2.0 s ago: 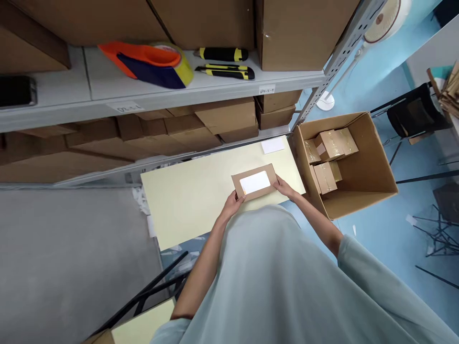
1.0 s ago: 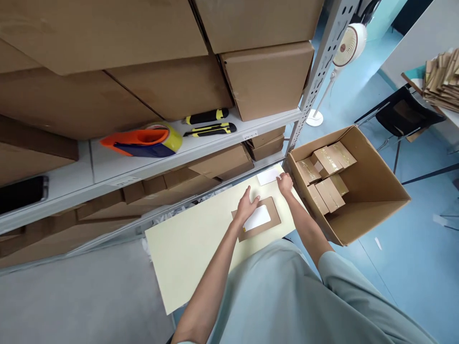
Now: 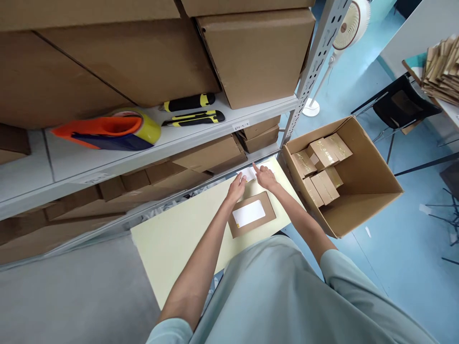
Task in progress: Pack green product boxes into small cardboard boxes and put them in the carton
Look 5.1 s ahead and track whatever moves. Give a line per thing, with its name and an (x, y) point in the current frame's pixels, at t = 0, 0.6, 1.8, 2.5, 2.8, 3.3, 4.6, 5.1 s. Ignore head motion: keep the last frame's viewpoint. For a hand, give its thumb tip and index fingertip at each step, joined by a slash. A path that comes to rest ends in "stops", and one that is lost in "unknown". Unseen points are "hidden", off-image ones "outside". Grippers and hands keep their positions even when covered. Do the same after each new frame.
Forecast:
white adhesive shipping label: (248, 174) (246, 178) (252, 247) (243, 238) (242, 240) (223, 271) outside (135, 343)
label backing paper: hidden hidden hidden hidden hidden (225, 265) (120, 318) hidden
left hand: (245, 174)/(244, 171) (244, 181)/(241, 177) (239, 237)/(239, 236) (237, 267)/(237, 265) (237, 268)/(236, 266) (225, 276)/(226, 276) (99, 342)/(103, 339) unknown
right hand: (257, 174)/(253, 164) (258, 178)/(251, 166) (250, 252)/(261, 247) (237, 254)/(252, 245) (235, 256)/(251, 246) (229, 256)/(237, 241) (135, 325)/(132, 327) (163, 337)/(179, 326)

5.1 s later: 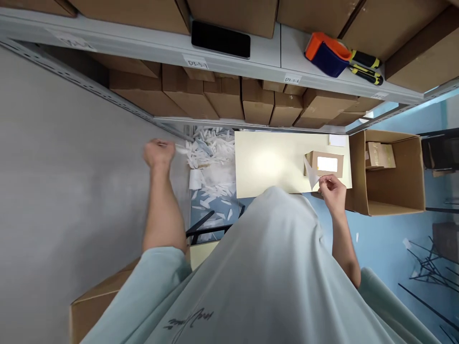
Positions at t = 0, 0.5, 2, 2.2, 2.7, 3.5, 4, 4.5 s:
white adhesive shipping label: (312, 174) (324, 174) (365, 161) (366, 156) (358, 173) (339, 159) (337, 158) (334, 159)
right hand: (320, 181)/(320, 183) (330, 181)/(329, 183) (348, 168)/(347, 171) (357, 163)/(354, 165) (349, 180)/(347, 185) (328, 156)/(330, 156) (326, 155)/(327, 156) (322, 156)/(324, 155)

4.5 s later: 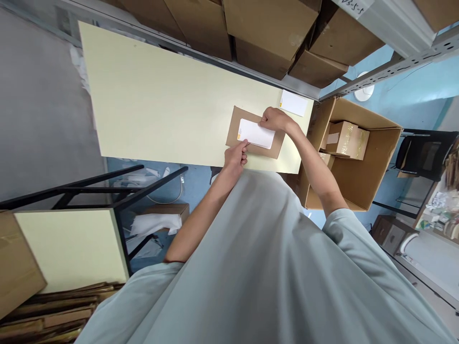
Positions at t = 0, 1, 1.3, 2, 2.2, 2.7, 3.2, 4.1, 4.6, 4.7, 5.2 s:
small taped cardboard box with white label: (255, 133) (255, 133) (255, 133) (255, 133) (255, 133) (255, 133) (255, 133) (256, 137) (250, 146) stops
white adhesive shipping label: (256, 134) (263, 136) (257, 137) (266, 139) (266, 139) (266, 139) (266, 139) (260, 138) hidden hidden hidden
left hand: (250, 138)/(248, 143) (240, 135)/(241, 138) (246, 125)/(250, 110) (257, 147)/(259, 129) (254, 145)/(257, 127) (256, 144)/(256, 127) (247, 141)/(249, 125) (237, 153)/(232, 138) (225, 134)/(224, 142) stops
right hand: (258, 126)/(263, 127) (264, 127)/(265, 119) (248, 124)/(247, 115) (259, 144)/(261, 128) (266, 146)/(266, 129) (260, 146)/(259, 130) (268, 148)/(271, 132) (269, 163)/(274, 149) (274, 145)/(275, 157) (273, 146)/(274, 155) (274, 145)/(277, 154)

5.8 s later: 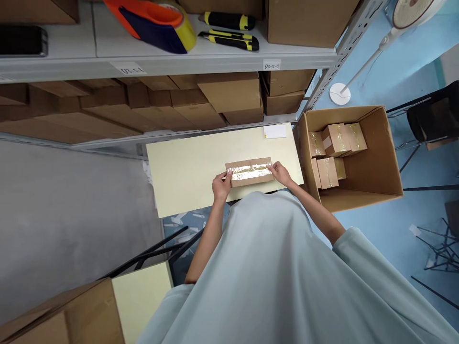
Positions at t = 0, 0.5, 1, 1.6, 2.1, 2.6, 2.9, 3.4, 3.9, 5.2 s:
small taped cardboard box with white label: (250, 172) (248, 176) (275, 193) (332, 174) (318, 151) (325, 165) (331, 172) (348, 183) (349, 191) (346, 137)
white adhesive shipping label: hidden hidden (286, 188) (349, 169) (333, 148) (340, 159) (349, 168) (367, 182) hidden (356, 145)
left hand: (230, 171)/(231, 173) (230, 174)/(231, 174) (262, 186)/(263, 179) (322, 169)/(325, 163) (315, 144)/(313, 138) unknown
right hand: (267, 165)/(274, 170) (267, 172)/(273, 177) (288, 204)/(286, 211) (337, 194)/(332, 190) (319, 165)/(318, 164) (333, 176)/(333, 176) (343, 184)/(343, 182) (369, 189)/(368, 187) (368, 191)/(363, 191) (366, 139)/(363, 134)

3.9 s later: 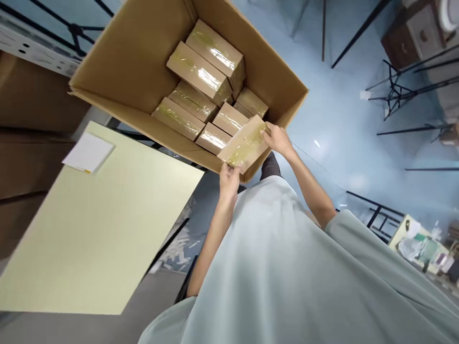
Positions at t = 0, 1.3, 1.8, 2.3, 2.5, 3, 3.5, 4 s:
small taped cardboard box with white label: (245, 145) (202, 56) (203, 49) stops
pair of taped cardboard boxes: (222, 129) (222, 129) (221, 133) (227, 132) (228, 134) (212, 130) (175, 127) (116, 179)
left hand: (241, 163)/(236, 158) (199, 86)/(189, 84) (223, 141)/(213, 152) (219, 144)/(214, 149) (220, 146)/(214, 151) (205, 144)/(199, 151) (156, 167)/(144, 167) (122, 214)/(117, 214)
right hand: (260, 130)/(261, 131) (217, 38)/(215, 30) (239, 122)/(241, 116) (241, 119)/(244, 119) (242, 118)/(244, 118) (226, 106)/(229, 105) (208, 90)/(211, 85) (136, 157)/(122, 127)

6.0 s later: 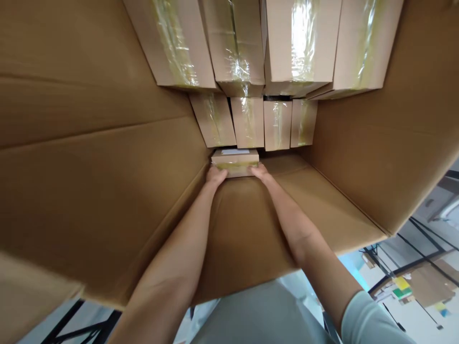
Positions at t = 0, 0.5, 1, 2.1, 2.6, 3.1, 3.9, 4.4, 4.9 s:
small taped cardboard box with white label: (235, 162) (239, 153) (239, 153) (239, 153) (239, 153) (239, 153) hidden hidden hidden
pair of taped cardboard boxes: (32, 298) (32, 298) (32, 298) outside outside outside outside outside hidden
left hand: (228, 171)/(221, 164) (239, 170)/(230, 167) unknown

